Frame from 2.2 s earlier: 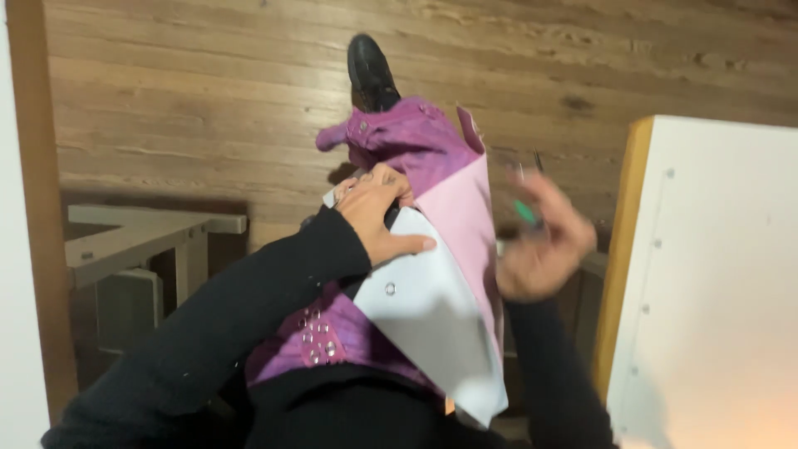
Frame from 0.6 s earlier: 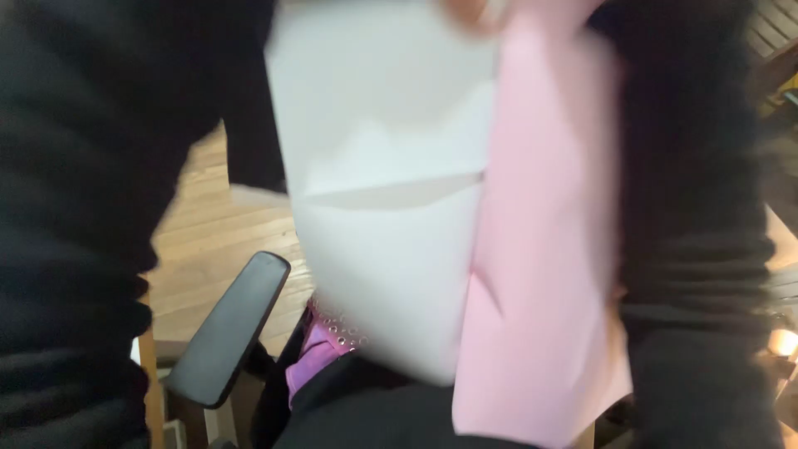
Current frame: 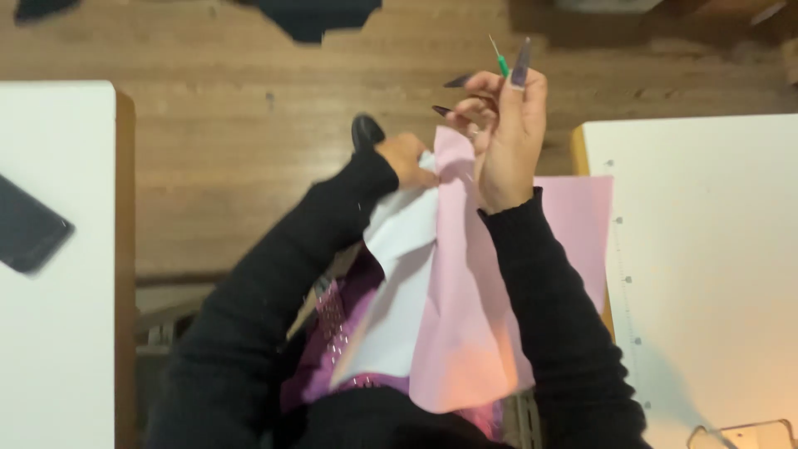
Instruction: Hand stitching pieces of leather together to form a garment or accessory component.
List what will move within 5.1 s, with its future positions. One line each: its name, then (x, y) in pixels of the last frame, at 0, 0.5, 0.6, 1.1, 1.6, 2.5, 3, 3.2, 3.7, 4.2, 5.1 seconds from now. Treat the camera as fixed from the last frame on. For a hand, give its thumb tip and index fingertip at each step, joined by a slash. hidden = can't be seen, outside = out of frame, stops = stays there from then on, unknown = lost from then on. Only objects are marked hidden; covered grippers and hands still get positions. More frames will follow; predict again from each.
white and pink sewn leather piece: (446, 274) (465, 275) (458, 274) (459, 251) (452, 234) (448, 240) (452, 235) stops
green-handled seam ripper: (501, 64) (541, 39) (519, 64) (508, 151) (488, 201) (465, 206) (467, 213) (466, 214) (459, 202) (470, 216) (467, 221)
left hand: (430, 187)/(419, 176) (462, 217)/(445, 218) (461, 219)/(443, 221) (457, 201)/(451, 206) (443, 202)/(445, 162) (446, 209)/(458, 179) (451, 211)/(461, 177) (452, 211)/(460, 177) (449, 215)/(460, 177) stops
right hand: (511, 85)/(504, 79) (550, 51)/(543, 57) (537, 73)/(530, 78) (516, 153)/(516, 149) (501, 199)/(505, 201) (472, 215)/(476, 217) (472, 219)/(480, 224) (470, 222)/(480, 228) (460, 207)/(467, 210) (475, 221)/(485, 222) (475, 227)/(484, 233)

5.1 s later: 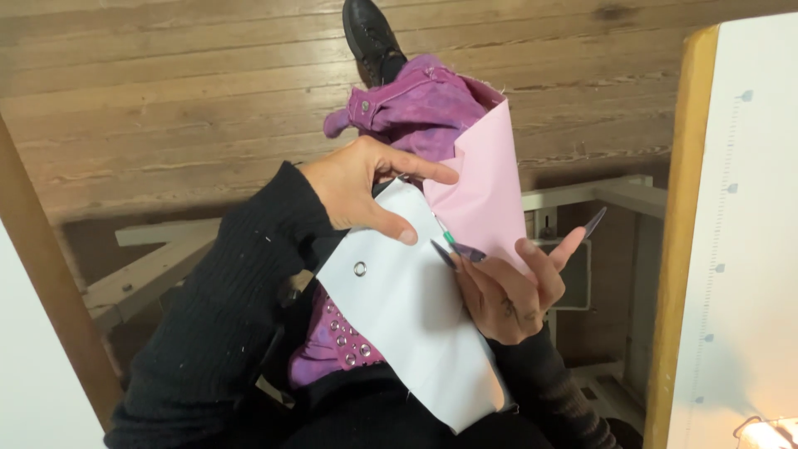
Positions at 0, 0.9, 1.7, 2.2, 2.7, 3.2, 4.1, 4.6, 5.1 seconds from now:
white and pink sewn leather piece: (424, 262) (421, 262) (420, 263) (422, 262) (422, 266) (424, 267) (422, 271) (433, 268) (444, 277)
green-handled seam ripper: (448, 236) (443, 235) (443, 235) (454, 235) (448, 238) (445, 224) (439, 225) (483, 245) (474, 242)
left hand: (416, 243)/(451, 172) (412, 243)/(448, 171) (408, 242)/(447, 169) (409, 246)/(449, 170) (409, 246)/(451, 170) (410, 250)/(453, 173) (412, 253)/(456, 177) (417, 237)/(445, 214) (433, 236)/(478, 190)
right hand: (457, 247)/(466, 258) (450, 249)/(454, 261) (448, 248)/(459, 260) (455, 242)/(468, 253) (456, 248)/(466, 263) (449, 230)/(459, 240) (446, 228)/(455, 238) (492, 250)/(501, 250) (491, 250)/(499, 251)

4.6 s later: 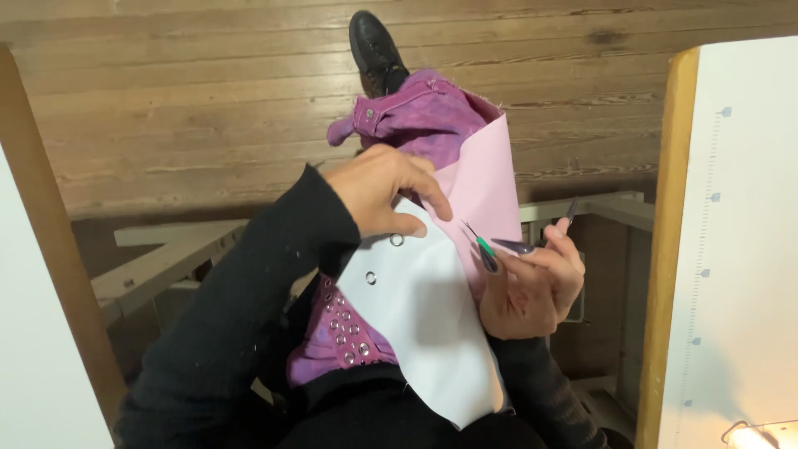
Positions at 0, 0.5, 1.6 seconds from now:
green-handled seam ripper: (483, 244) (474, 242) (467, 235)
left hand: (418, 237)/(446, 216) (434, 237)/(478, 193) (422, 239)/(470, 191)
right hand: (492, 249)/(500, 250) (490, 250)/(498, 251) (474, 242)/(494, 253)

